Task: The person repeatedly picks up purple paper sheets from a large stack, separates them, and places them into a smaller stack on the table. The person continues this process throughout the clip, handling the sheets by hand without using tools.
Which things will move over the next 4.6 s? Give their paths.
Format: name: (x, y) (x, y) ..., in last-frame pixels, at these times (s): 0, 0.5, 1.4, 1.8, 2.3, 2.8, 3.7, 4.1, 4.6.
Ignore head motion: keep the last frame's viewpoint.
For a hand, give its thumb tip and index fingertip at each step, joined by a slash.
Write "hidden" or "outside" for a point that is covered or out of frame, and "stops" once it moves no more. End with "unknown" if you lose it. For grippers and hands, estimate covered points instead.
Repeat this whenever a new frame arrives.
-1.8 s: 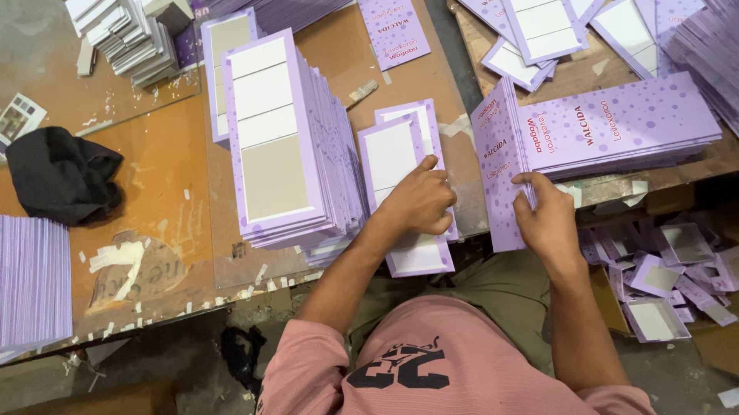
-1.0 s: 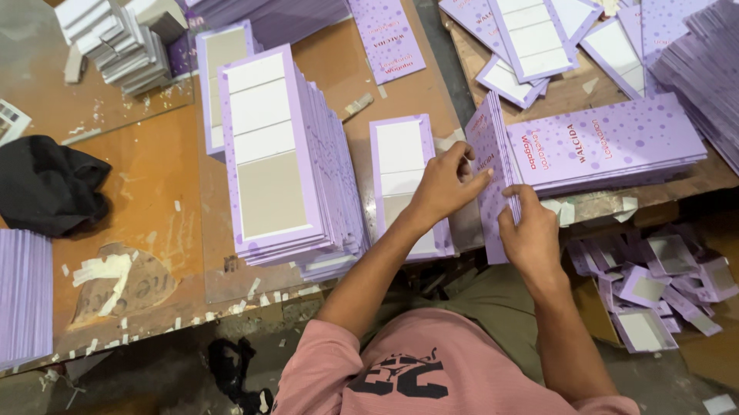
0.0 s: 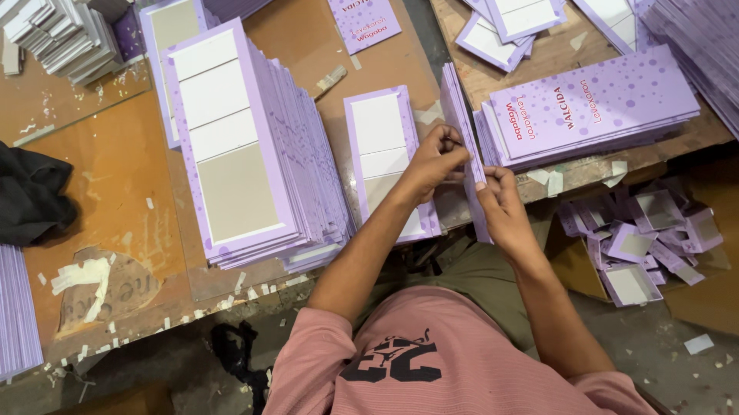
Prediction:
thin bunch of purple sheets: (464, 148) (460, 150) (463, 141) (463, 147) (461, 151) (465, 148) (482, 151) (483, 153) (488, 146)
purple sheet with two grey panels: hidden hidden (441, 119) (442, 136) (438, 157) (449, 153) (377, 158) (364, 210) (392, 170)
left hand: (469, 153)/(460, 141) (459, 150)/(449, 136) (448, 129)/(427, 107) (463, 170)/(440, 145) (476, 211)/(453, 185) (481, 250)/(449, 200) (328, 171)/(326, 158) (462, 41)/(421, 70) (411, 78)/(400, 73)
right hand: (480, 185)/(483, 172) (472, 185)/(473, 168) (472, 186)/(482, 167) (471, 184)/(476, 166) (472, 189)/(480, 170) (473, 184)/(485, 162) (500, 178)/(509, 156) (502, 179)/(508, 155) (505, 178)/(515, 153)

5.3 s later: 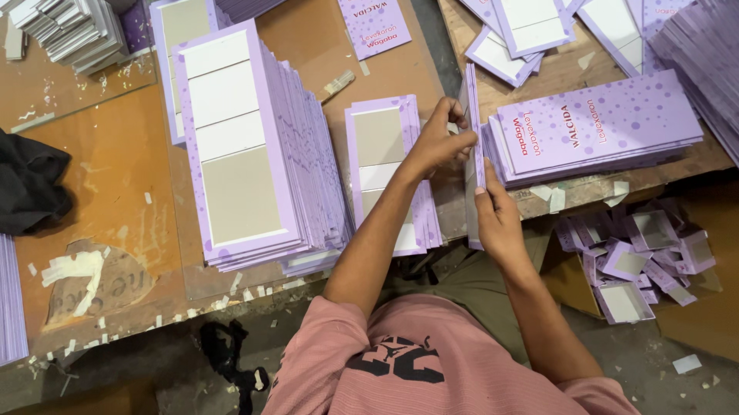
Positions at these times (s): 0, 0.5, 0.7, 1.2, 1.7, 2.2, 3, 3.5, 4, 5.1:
purple sheet with grey and white panels: hidden (445, 166) (438, 193) (424, 181) (374, 214) (365, 216) stops
purple sheet with white panels: hidden hidden hidden hidden hidden hidden hidden (435, 164) (434, 101) (356, 195)
left hand: (470, 139)/(459, 119) (452, 133)/(440, 118) (474, 162)/(468, 125) (437, 221)/(454, 201) (363, 236)/(374, 215) (461, 196)/(457, 178) (462, 174)/(458, 171) (435, 165)/(425, 151) (413, 139)/(408, 103) (460, 156)/(455, 141)
right hand: (480, 192)/(485, 162) (481, 190)/(487, 158) (487, 193)/(495, 161) (491, 196)/(498, 161) (494, 191)/(500, 161) (473, 194)/(481, 162) (460, 197)/(465, 168) (470, 194)/(476, 165) (488, 200)/(501, 157) (487, 195)/(495, 164)

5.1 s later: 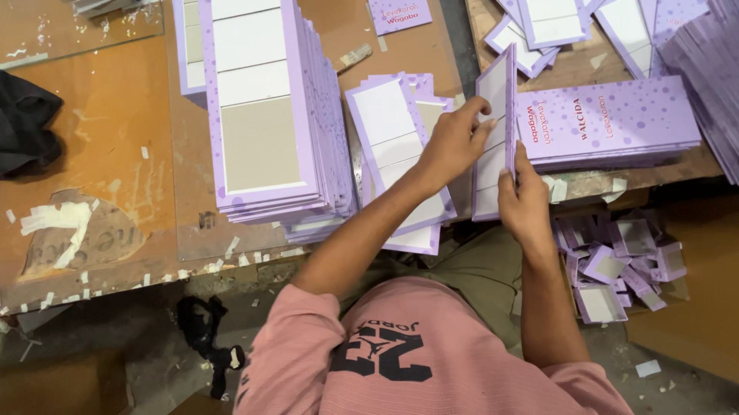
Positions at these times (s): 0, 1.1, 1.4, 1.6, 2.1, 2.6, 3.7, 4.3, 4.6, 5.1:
purple sheet with white panels: hidden (492, 61) (474, 102) (409, 132) (393, 150) stops
left hand: (486, 132)/(483, 117) (492, 120)/(478, 77) (493, 150)/(478, 85) (449, 124)/(413, 97) (455, 126)/(424, 101) (496, 132)/(487, 120) (494, 133)/(486, 114) (496, 134)/(481, 108) stops
right hand: (507, 174)/(518, 145) (509, 178)/(511, 146) (493, 187)/(513, 153) (505, 186)/(515, 157) (502, 184)/(511, 155) (493, 184)/(495, 159) (491, 183)/(495, 160) stops

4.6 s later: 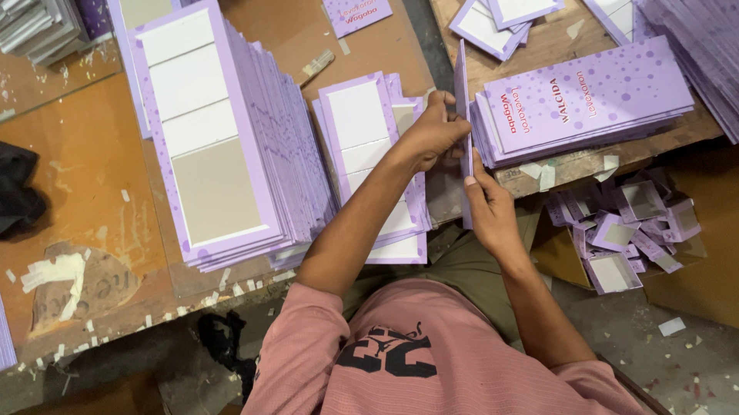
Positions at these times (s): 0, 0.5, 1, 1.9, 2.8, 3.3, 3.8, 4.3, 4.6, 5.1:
left hand: (472, 125)/(456, 98) (469, 126)/(454, 98) (472, 125)/(453, 99) (481, 136)/(452, 109) (470, 128)/(445, 103) (471, 129)/(448, 102) (458, 124)/(442, 100) (469, 135)/(457, 114) stops
right hand: (468, 180)/(473, 150) (467, 180)/(470, 151) (466, 180)/(470, 150) (475, 178)/(477, 155) (463, 181)/(465, 154) (469, 179)/(468, 152) (474, 179)/(476, 160) (477, 167)/(474, 148) stops

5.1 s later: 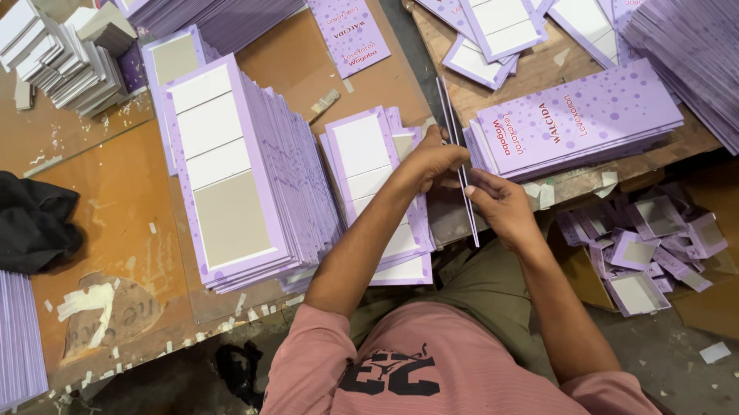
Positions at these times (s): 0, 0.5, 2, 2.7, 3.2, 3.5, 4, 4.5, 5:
thin bunch of purple sheets: (458, 159) (473, 165) (457, 176) (493, 236) (376, 184) (378, 182) (388, 182) (386, 181) hidden
small stack of purple sheets: (376, 191) (376, 191) (376, 191) (376, 191) (376, 191) (380, 189) (390, 187) (389, 188) (407, 169)
left hand: (463, 157)/(450, 134) (450, 149)/(435, 133) (436, 178)/(428, 155) (436, 248)/(445, 227) (368, 192)/(334, 183) (372, 175)/(332, 181) (375, 171)/(353, 188) (371, 172)/(365, 194) (378, 156)/(368, 148)
right hand: (470, 189)/(471, 170) (498, 197)/(508, 177) (495, 224)/(496, 190) (541, 245)/(549, 241) (405, 195)/(415, 179) (395, 206)/(402, 181) (392, 195)/(411, 193) (392, 199)/(399, 193) (414, 199)/(442, 162)

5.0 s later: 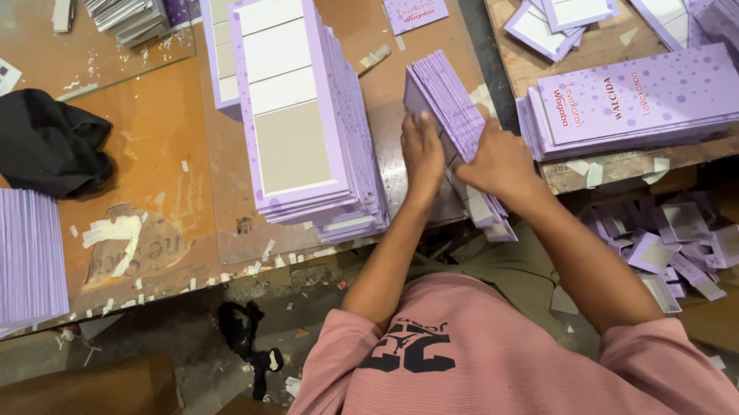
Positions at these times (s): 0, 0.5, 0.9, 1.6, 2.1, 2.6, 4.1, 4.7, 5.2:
small stack of purple sheets: (453, 138) (447, 136) (455, 109) (502, 116) (522, 107) (530, 115) (511, 165) (52, 216) (193, 200)
left hand: (430, 118)/(415, 113) (422, 101)/(406, 106) (457, 119)/(441, 102) (483, 149)/(447, 114) (483, 159)/(448, 123) (492, 156)/(461, 123) (466, 267)/(410, 186) (50, 221)/(80, 216) (193, 194)/(205, 215)
right hand: (461, 164)/(494, 131) (455, 173)/(486, 129) (483, 171)/(501, 114) (468, 169)/(472, 152) (502, 148)/(562, 70) (497, 151)/(525, 115) (550, 217)/(539, 178) (475, 179)/(470, 146) (487, 179)/(485, 166)

